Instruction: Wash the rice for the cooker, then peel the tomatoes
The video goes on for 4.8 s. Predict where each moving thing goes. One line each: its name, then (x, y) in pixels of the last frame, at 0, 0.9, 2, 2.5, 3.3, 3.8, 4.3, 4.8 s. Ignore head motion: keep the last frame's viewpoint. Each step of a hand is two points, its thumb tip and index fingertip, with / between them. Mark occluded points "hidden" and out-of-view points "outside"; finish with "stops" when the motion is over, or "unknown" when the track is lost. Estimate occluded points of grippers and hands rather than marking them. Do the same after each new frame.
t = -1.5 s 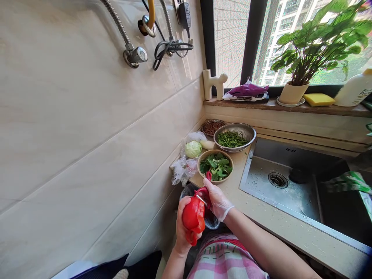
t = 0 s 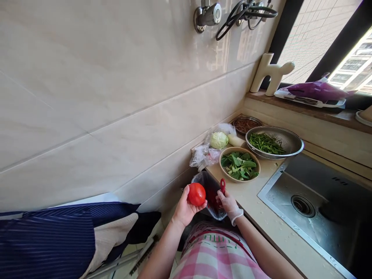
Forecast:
red tomato: (196, 195) (207, 196) (215, 210) (213, 207) (211, 203) (210, 205) (213, 200) (209, 203)
red vegetable peeler: (221, 194) (231, 190) (229, 189) (228, 188) (231, 185) (229, 185) (234, 184) (231, 186)
left hand: (189, 185)/(198, 188) (201, 188)/(205, 188) (219, 221)/(218, 198) (220, 217)/(215, 195) (220, 216)/(210, 188) (215, 216)/(208, 192) (217, 214)/(209, 185) (213, 207)/(209, 189)
right hand: (217, 191)/(218, 192) (231, 185)/(229, 187) (227, 182)/(225, 188) (226, 184)/(224, 191) (228, 180)/(226, 187) (230, 176)/(227, 185) (233, 176)/(230, 185) (230, 179)/(226, 189)

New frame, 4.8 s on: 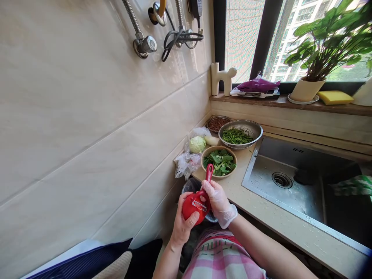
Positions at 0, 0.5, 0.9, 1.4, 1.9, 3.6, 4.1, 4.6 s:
left hand: (196, 212)/(191, 195) (195, 216)/(187, 198) (199, 207)/(188, 192) (203, 211)/(196, 195) (199, 211)/(189, 192) (200, 217)/(192, 199) (195, 220)/(189, 201) (189, 206)/(184, 196)
right hand: (203, 180)/(204, 189) (203, 176)/(204, 186) (210, 175)/(210, 182) (201, 183)/(203, 190) (207, 178)/(209, 184) (201, 182)/(204, 190) (203, 182)/(207, 187) (205, 180)/(206, 187)

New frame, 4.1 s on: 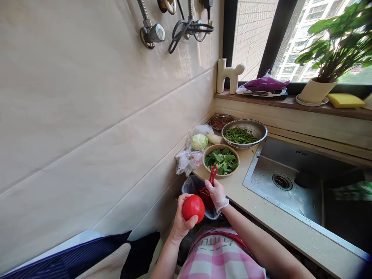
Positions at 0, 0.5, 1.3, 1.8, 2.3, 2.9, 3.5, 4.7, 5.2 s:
red tomato: (193, 208) (190, 203) (193, 208) (187, 203) (194, 201) (191, 207) (194, 204) (194, 208) (194, 207)
left hand: (197, 217)/(190, 198) (190, 203)/(185, 193) (193, 212)/(189, 197) (183, 201)/(184, 194) (194, 201)/(189, 192) (184, 205)/(190, 197) (192, 199)/(194, 195) (190, 200)/(197, 198) (191, 210)/(193, 196)

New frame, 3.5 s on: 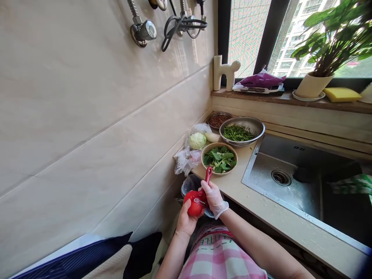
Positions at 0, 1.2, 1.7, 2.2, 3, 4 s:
red tomato: (194, 204) (194, 208) (193, 207) (193, 202) (190, 203) (184, 211)
left hand: (191, 199)/(193, 194) (189, 200)/(196, 197) (190, 210)/(192, 195) (201, 208)/(192, 192) (194, 207)/(186, 194) (179, 210)/(185, 198)

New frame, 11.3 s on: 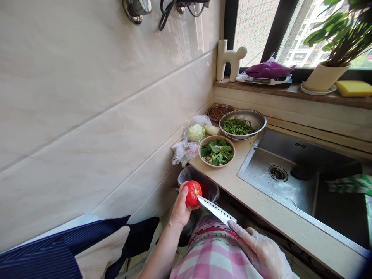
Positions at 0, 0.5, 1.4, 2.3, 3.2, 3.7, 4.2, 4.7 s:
red tomato: (192, 193) (191, 194) (188, 191) (190, 190) (186, 193) (187, 198) (187, 199) (189, 192)
kitchen knife with perforated blade: (225, 218) (224, 216) (221, 209) (223, 207) (222, 212) (222, 217) (221, 219) (223, 213)
left hand: (186, 186)/(189, 183) (187, 188)/(189, 184) (183, 186)/(188, 180) (182, 187)/(193, 179) (177, 190)/(188, 179) (180, 190)/(192, 186) (183, 185)/(196, 193) (179, 190)/(192, 179)
right hand: (242, 238)/(230, 220) (239, 234)/(227, 218) (236, 223)/(224, 211) (237, 221)/(226, 209) (237, 228)/(226, 215) (239, 231)/(227, 218) (238, 235)/(226, 222) (238, 230)/(227, 216)

